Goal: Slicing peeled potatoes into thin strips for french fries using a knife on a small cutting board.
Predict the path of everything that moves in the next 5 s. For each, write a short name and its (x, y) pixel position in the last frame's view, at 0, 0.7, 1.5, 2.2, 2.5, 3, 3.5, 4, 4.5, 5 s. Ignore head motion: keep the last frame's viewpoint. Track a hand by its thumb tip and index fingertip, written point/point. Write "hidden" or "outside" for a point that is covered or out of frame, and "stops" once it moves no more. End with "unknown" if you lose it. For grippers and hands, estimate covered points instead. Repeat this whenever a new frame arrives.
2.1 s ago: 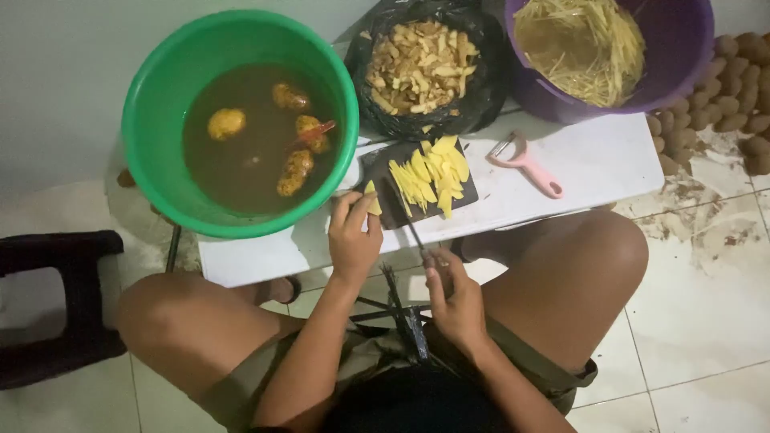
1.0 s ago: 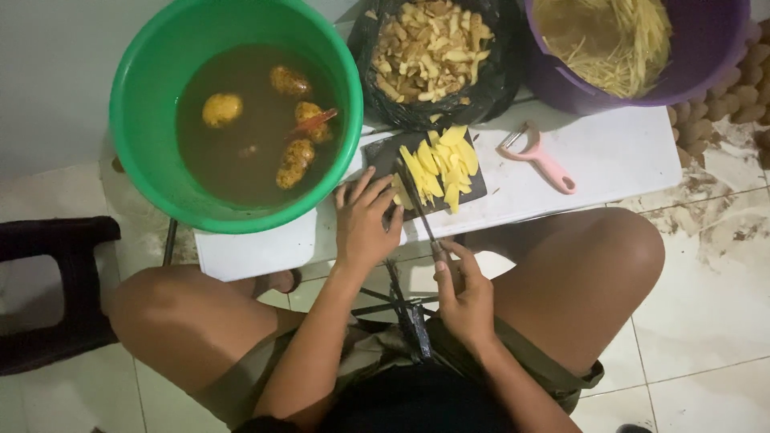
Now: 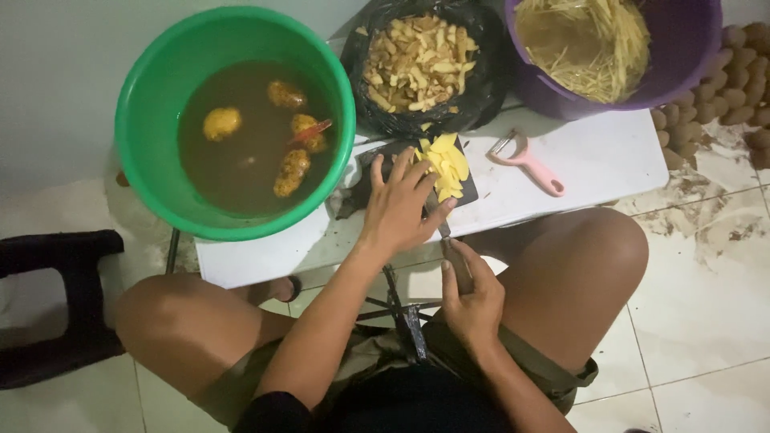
kitchen knife with dark blade: (444, 229) (418, 232) (415, 232) (416, 234) (424, 233) (415, 235) (415, 235) (420, 233) (414, 235) (412, 231)
left hand: (455, 201)/(435, 179) (395, 206)/(397, 200) (393, 205)/(396, 197) (394, 203)/(394, 198) (394, 204)/(394, 203) (390, 203)/(394, 199) (392, 204)/(396, 201) (395, 202)/(395, 200) (389, 202)/(395, 197) (389, 204)/(394, 196)
right hand: (448, 265)/(452, 240) (432, 268)/(429, 241) (427, 268)/(425, 249) (427, 271)/(425, 251) (435, 272)/(434, 256) (427, 273)/(425, 257) (426, 271)/(424, 257) (431, 271)/(430, 254) (427, 273)/(424, 258) (423, 268)/(423, 251)

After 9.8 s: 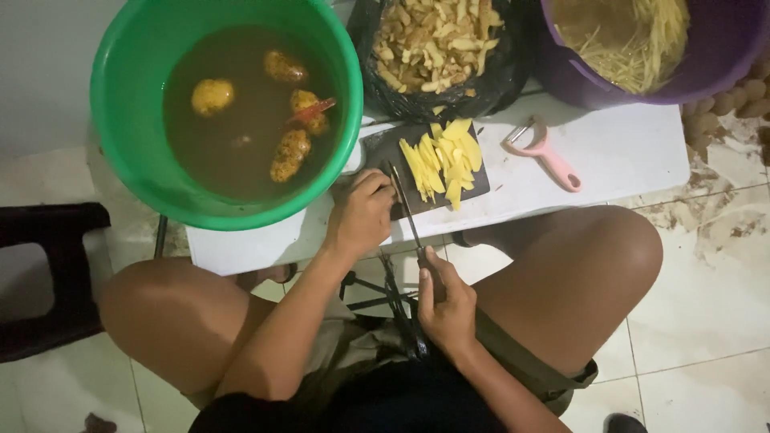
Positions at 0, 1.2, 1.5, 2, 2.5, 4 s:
left hand: (390, 196)/(394, 195) (390, 193)/(389, 195) (390, 193)/(390, 195) (390, 192)/(395, 194) (388, 192)/(391, 190) (420, 213)/(404, 189)

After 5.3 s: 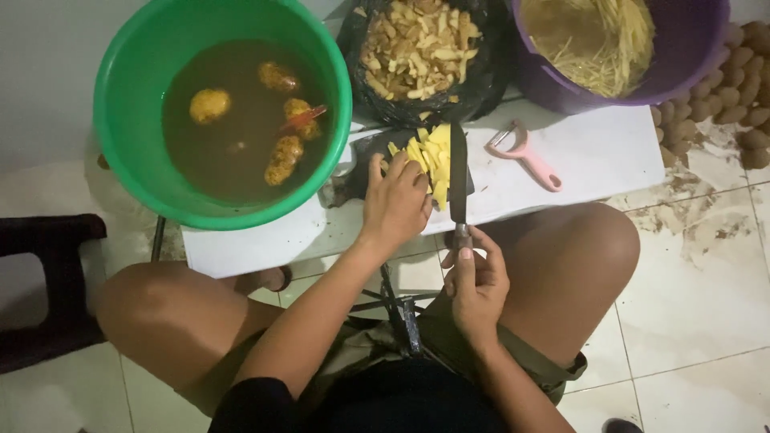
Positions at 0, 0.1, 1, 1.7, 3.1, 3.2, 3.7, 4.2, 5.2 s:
kitchen knife with dark blade: (458, 209) (458, 209) (456, 212) (455, 212) (417, 223) (411, 225) stops
left hand: (429, 195)/(422, 181) (430, 193)/(424, 179) (425, 188)/(421, 170) (402, 165)/(406, 153) (386, 208)/(386, 192) (387, 206)/(385, 192) (385, 196)/(388, 188) stops
right hand: (467, 251)/(468, 226) (466, 251)/(468, 227) (464, 253)/(466, 228) (465, 251)/(466, 225) (429, 259)/(428, 236) (424, 261)/(423, 238) (418, 262)/(417, 240) stops

